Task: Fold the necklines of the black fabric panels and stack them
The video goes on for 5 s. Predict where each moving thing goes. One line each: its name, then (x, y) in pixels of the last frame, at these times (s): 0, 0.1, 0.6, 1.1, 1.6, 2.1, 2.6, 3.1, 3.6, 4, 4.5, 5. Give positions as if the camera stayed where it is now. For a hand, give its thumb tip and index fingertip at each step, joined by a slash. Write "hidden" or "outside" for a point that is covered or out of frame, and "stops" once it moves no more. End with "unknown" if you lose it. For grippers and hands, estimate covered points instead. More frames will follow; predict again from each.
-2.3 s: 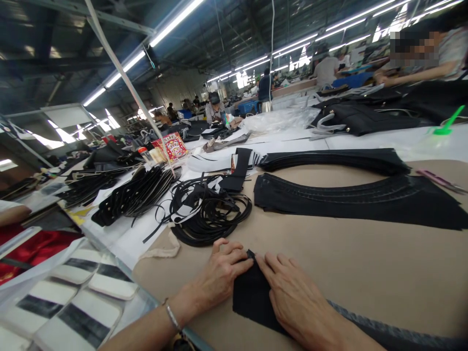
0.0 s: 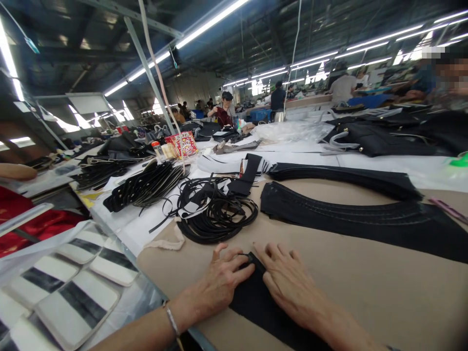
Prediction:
black fabric panel with curved neckline: (311, 337) (314, 337) outside outside outside outside outside outside outside outside outside outside
left hand: (241, 276)/(257, 270) (239, 272)/(258, 269) (253, 263)/(269, 264) (251, 262)/(268, 263) (276, 283)/(291, 291) (272, 290)/(295, 295) (278, 294)/(301, 297) (289, 317)/(313, 313) (296, 319)/(323, 320) (324, 330)/(350, 335) (335, 344)/(360, 346) outside
right hand: (274, 270)/(258, 246) (284, 270)/(269, 244) (290, 295)/(281, 284) (299, 303)/(292, 297) (301, 303)/(293, 298) (315, 312)/(302, 311) (326, 323)/(313, 326) (342, 335)/(333, 343) outside outside outside outside

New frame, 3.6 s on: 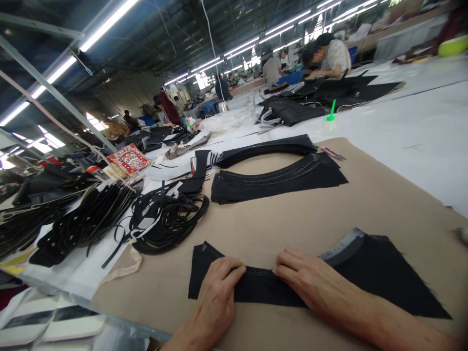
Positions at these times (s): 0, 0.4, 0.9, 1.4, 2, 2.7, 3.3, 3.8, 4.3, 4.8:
black fabric panel with curved neckline: (303, 288) (304, 289) (304, 289) (300, 292) (294, 301) (282, 311) (294, 314) (286, 313) (276, 320) (272, 315)
left hand: (232, 278)/(250, 268) (251, 275)/(266, 269) (256, 281)/(273, 273) (251, 291)/(269, 281) (270, 308)/(284, 283) (266, 306)/(282, 290) (266, 304)/(289, 289) (292, 321)/(312, 296) (292, 317)/(312, 302) (295, 322)/(317, 301)
right hand: (286, 276)/(282, 287) (281, 282)/(276, 278) (283, 276)/(283, 287) (293, 276)/(298, 292) (289, 284)/(293, 296) (289, 294)/(291, 304) (315, 294)/(320, 311) (324, 299)/(331, 312) (319, 309)/(322, 316) (342, 306)/(350, 321)

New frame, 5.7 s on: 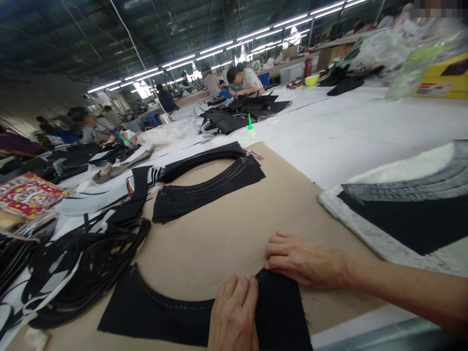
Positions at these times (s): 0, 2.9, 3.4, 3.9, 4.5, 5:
black fabric panel with curved neckline: (199, 324) (208, 317) (195, 316) (199, 252) (206, 190) (209, 195)
left hand: (244, 303)/(257, 277) (152, 305)/(160, 284) (126, 300)/(127, 283) (145, 250)/(143, 255) (186, 208)/(189, 196) (235, 212)/(240, 204)

